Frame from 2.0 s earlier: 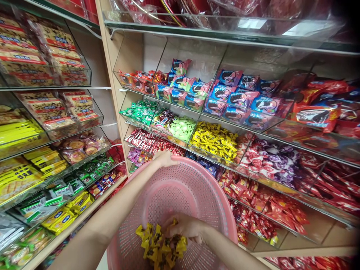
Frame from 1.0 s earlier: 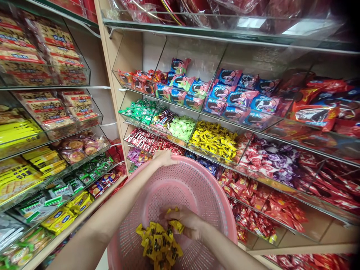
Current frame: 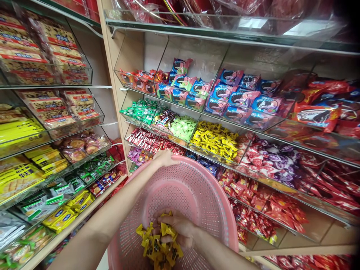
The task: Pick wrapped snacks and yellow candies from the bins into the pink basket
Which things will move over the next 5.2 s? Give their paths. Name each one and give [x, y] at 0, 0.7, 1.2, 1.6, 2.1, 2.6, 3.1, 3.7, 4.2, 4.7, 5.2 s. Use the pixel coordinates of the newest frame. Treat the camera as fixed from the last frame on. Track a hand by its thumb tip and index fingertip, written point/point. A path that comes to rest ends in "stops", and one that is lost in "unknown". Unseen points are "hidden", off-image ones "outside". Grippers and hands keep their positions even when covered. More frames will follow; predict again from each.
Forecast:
right hand: [158, 218]/[155, 216] [157, 217]/[155, 215] [160, 236]/[155, 223] [159, 240]/[155, 229] [160, 241]/[154, 227] [163, 228]/[156, 223] [156, 239]/[156, 243] [167, 217]/[163, 213] [166, 227]/[162, 217] [163, 221]/[163, 215] [171, 195]/[165, 202]

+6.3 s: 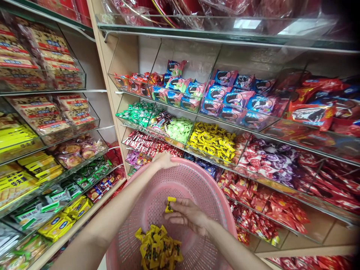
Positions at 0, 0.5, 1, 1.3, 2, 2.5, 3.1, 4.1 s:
pink plastic basket: [171, 215] [173, 208] [174, 199] [175, 196] [176, 193] [177, 195] [173, 209] [173, 211]
pile of yellow candies: [159, 248] [158, 238] hidden hidden hidden hidden [161, 239] [158, 243]
handful of yellow candies: hidden hidden hidden hidden [206, 133] [210, 128] [175, 193] [167, 220]
right hand: [171, 205]/[168, 205] [163, 228]/[160, 213] [198, 139]/[205, 127] [192, 144]/[196, 128] [199, 129]/[200, 125] [211, 123]/[208, 122] [173, 178]/[169, 187] [158, 228]/[160, 229]

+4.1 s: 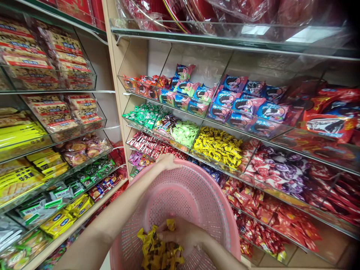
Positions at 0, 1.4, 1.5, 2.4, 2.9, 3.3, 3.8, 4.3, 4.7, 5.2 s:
pink plastic basket: [175, 216] [173, 218] [173, 218] [172, 219] [172, 219] [172, 216] [176, 205] [177, 199] stops
pile of yellow candies: [160, 250] [158, 252] [157, 252] [156, 253] [156, 252] [156, 248] [160, 229] hidden hidden hidden
right hand: [160, 234]/[162, 235] [156, 247]/[160, 236] [155, 253]/[159, 242] [166, 223]/[161, 213] [162, 232]/[159, 212] [156, 240]/[156, 232] [212, 152]/[213, 145] unknown

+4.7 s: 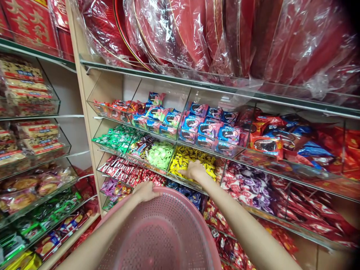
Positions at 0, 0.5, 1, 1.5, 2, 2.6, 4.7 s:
pink plastic basket: [157, 236] [156, 236] [157, 235] [157, 235] [156, 236] [156, 241] [151, 266]
handful of yellow candies: hidden hidden hidden [200, 158] [208, 157] [189, 180] hidden
right hand: [179, 171]/[190, 165] [184, 168]/[188, 163] [191, 151]/[194, 152] [202, 149]/[202, 147] [212, 152]/[212, 145] [188, 174]/[187, 171] unknown

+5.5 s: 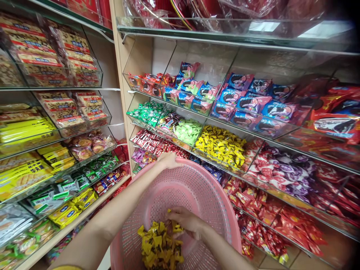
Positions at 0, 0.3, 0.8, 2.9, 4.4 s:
right hand: [165, 216]/[165, 221] [169, 223]/[166, 221] [167, 232]/[169, 231] [163, 237]/[169, 231] [170, 229]/[166, 215]

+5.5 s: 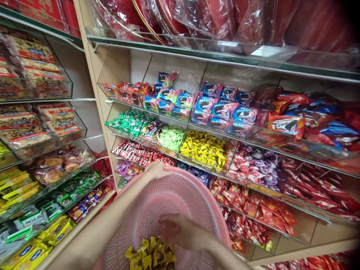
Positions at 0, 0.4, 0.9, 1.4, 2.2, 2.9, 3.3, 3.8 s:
pink plastic basket: [164, 222] [167, 219] [167, 217] stops
pile of yellow candies: [150, 256] [152, 249] [153, 246] [153, 246] [156, 245] stops

